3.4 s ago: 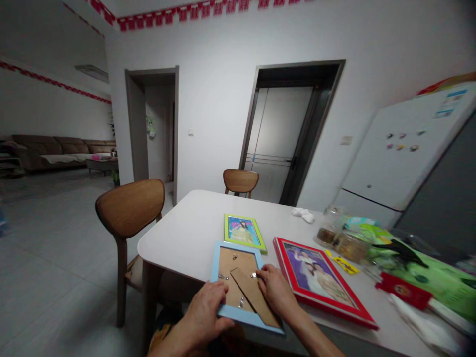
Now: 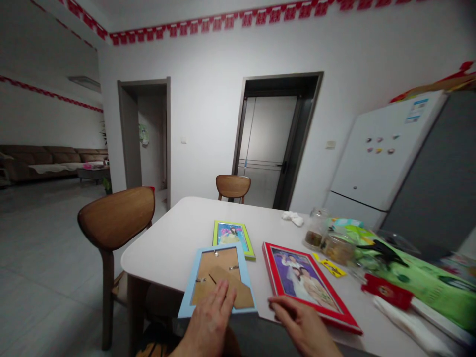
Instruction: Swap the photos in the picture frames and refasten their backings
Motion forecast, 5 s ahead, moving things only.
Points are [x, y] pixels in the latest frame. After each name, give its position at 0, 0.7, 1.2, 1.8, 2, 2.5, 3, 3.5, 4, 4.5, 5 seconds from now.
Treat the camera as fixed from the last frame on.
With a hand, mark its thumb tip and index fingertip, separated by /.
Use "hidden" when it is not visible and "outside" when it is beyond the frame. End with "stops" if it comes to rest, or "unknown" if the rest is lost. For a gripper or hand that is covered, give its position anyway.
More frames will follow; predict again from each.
light blue picture frame: [219, 280] [289, 259] [304, 277] stops
lime green picture frame: [232, 238] [232, 238] [232, 238] [233, 240] [224, 261] [227, 245] [221, 273] [225, 279] stops
photo of a girl in a dress with cream printed back: [232, 237] [232, 237] [232, 237] [233, 240] [224, 260] [224, 243] hidden hidden hidden hidden hidden
left hand: [223, 316]/[237, 291] [272, 282]/[263, 257] [287, 294]/[280, 274] [241, 271]/[235, 256] [236, 304]/[228, 278] [226, 274]/[228, 259] [201, 297]/[193, 275] [203, 306]/[199, 283] [209, 314]/[208, 297] [208, 317]/[207, 298] [209, 317]/[207, 294]

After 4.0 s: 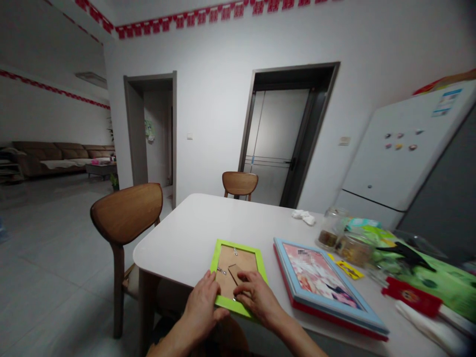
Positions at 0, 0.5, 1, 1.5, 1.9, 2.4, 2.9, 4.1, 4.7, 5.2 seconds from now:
brown backing board with stand: [237, 273] [238, 270] [236, 275] [235, 276] [238, 277] [238, 277] [234, 265] [186, 260] [182, 260] [182, 260]
photo of a girl in a dress with cream printed back: hidden hidden hidden hidden hidden hidden hidden [237, 271] [238, 270] [226, 244]
left hand: [224, 312]/[222, 295] [222, 315]/[221, 295] [223, 315]/[220, 291] [224, 315]/[220, 288] [223, 315]/[221, 290] [224, 313]/[221, 293] [223, 300]/[218, 272] [171, 257]/[173, 251] [206, 275]/[207, 256] [221, 269]/[228, 250]
right hand: [238, 296]/[233, 296] [223, 272]/[221, 271] [227, 259]/[228, 258] [234, 254]/[232, 252] [258, 272]/[251, 264] [251, 274]/[248, 270] [244, 272]/[241, 268] [255, 285]/[254, 282] [261, 274]/[265, 260] [255, 271]/[265, 258]

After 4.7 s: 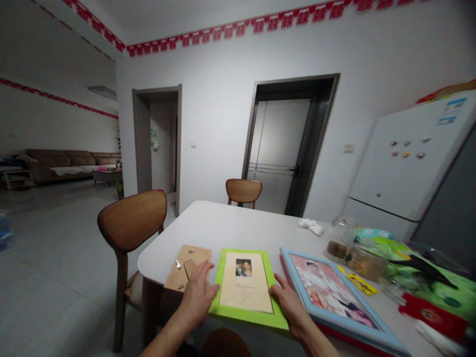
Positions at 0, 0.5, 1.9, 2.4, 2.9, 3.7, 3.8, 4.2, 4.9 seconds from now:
brown backing board with stand: [189, 269] [189, 269] [189, 269] [189, 269] [189, 269] [189, 269] [189, 269] [189, 273] [239, 285]
photo of a girl in a dress with cream printed back: [245, 282] [233, 254] [213, 260] [243, 275] [248, 289] [244, 287] [244, 286] [246, 288] hidden
left hand: [212, 286]/[213, 266] [228, 281]/[234, 261] [200, 279]/[209, 267] [229, 285]/[229, 275] [231, 321]/[231, 293] [238, 322]/[238, 307] [238, 323]/[239, 308] [174, 298]/[179, 274] [233, 311]/[235, 300]
right hand: [269, 288]/[273, 272] [263, 284]/[272, 270] [266, 296]/[266, 281] [260, 277]/[249, 270] [266, 281]/[256, 278] [256, 277]/[260, 277] [256, 277]/[260, 277] [202, 290]/[203, 280] [259, 308]/[253, 296]

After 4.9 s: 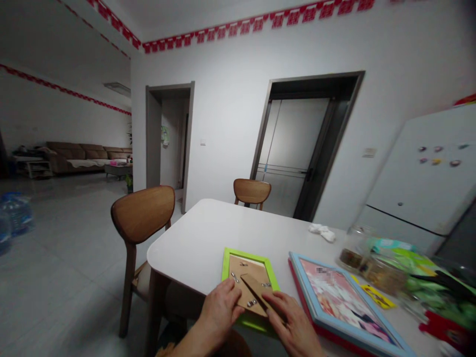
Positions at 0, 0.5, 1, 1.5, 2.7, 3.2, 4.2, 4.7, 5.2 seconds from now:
light blue picture frame: [341, 298] [341, 298] [341, 298] [341, 298] [341, 298] [341, 298] [341, 298] [341, 298] [276, 265]
lime green picture frame: [250, 285] [250, 283] [250, 283] [251, 285] [249, 293] [247, 294] [341, 274] [353, 292] [273, 246]
red picture frame: [341, 340] [341, 340] [341, 340] [341, 340] [341, 340] [341, 340] [341, 340] [341, 340] [273, 276]
brown backing board with stand: [249, 284] [251, 281] [251, 281] [252, 285] [246, 291] [243, 293] hidden hidden hidden
photo of a girl in a dress with cream printed back: hidden hidden hidden hidden hidden hidden [344, 272] [354, 289] [275, 244]
left hand: [240, 308]/[242, 298] [247, 325]/[247, 307] [241, 319]/[243, 298] [238, 321]/[241, 299] [236, 332]/[240, 310] [238, 342]/[238, 305] [317, 281]/[300, 258] [323, 300]/[310, 280] [256, 255]/[253, 249]
right hand: [267, 309]/[261, 296] [265, 311]/[258, 297] [253, 316]/[244, 308] [265, 283]/[264, 289] [243, 268]/[240, 266] [245, 260]/[246, 263] [361, 286]/[352, 273] [386, 308]/[378, 305] [297, 258]/[295, 255]

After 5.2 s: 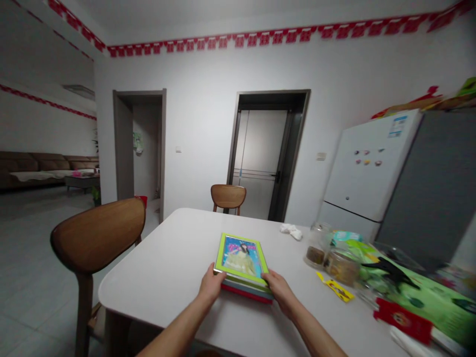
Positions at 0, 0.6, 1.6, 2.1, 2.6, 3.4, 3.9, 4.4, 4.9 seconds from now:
light blue picture frame: [243, 283] [214, 274] stops
lime green picture frame: [242, 259] [223, 248] [223, 248] [224, 249] [238, 287] [230, 341] [232, 341] [230, 338] [228, 336]
red picture frame: [244, 293] [223, 277] stops
brown backing board with stand: hidden hidden hidden hidden [240, 288] [230, 337] [231, 339] [229, 337] [223, 335]
photo of a girl in a dress with cream printed back: [242, 258] [223, 246] [223, 246] [224, 247] hidden hidden hidden hidden hidden
left hand: [225, 271]/[224, 263] [210, 247]/[202, 236] [210, 229]/[223, 264] [209, 268]/[211, 285] [231, 319]/[233, 295] outside [208, 350]/[210, 313] [207, 351]/[206, 308] [206, 348]/[203, 304]
right hand: [266, 268]/[265, 264] [245, 252]/[251, 237] [242, 237]/[237, 269] [227, 273]/[224, 257] [266, 283]/[257, 267] [260, 336]/[257, 313] [256, 326]/[247, 317] [253, 319]/[248, 319] [222, 295]/[222, 291]

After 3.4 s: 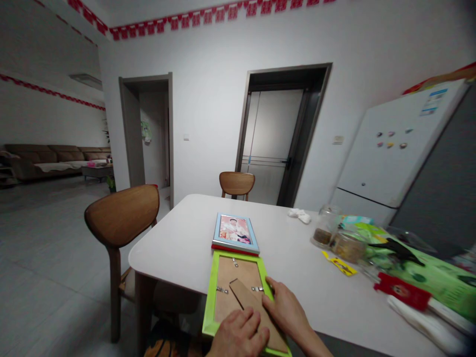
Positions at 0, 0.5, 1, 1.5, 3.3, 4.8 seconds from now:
white tissue: [424, 326] [424, 326] [424, 326] [424, 326] [424, 326] [380, 308]
left hand: [263, 342]/[270, 332] [223, 301]/[223, 276] [221, 302]/[219, 272] [220, 300]/[217, 270] [213, 295]/[214, 268] [213, 293]/[214, 268]
right hand: [266, 294]/[264, 278] [263, 287]/[255, 281] [260, 282]/[256, 282] [233, 264]/[232, 262] [337, 279]/[334, 271] [384, 294]/[373, 287]

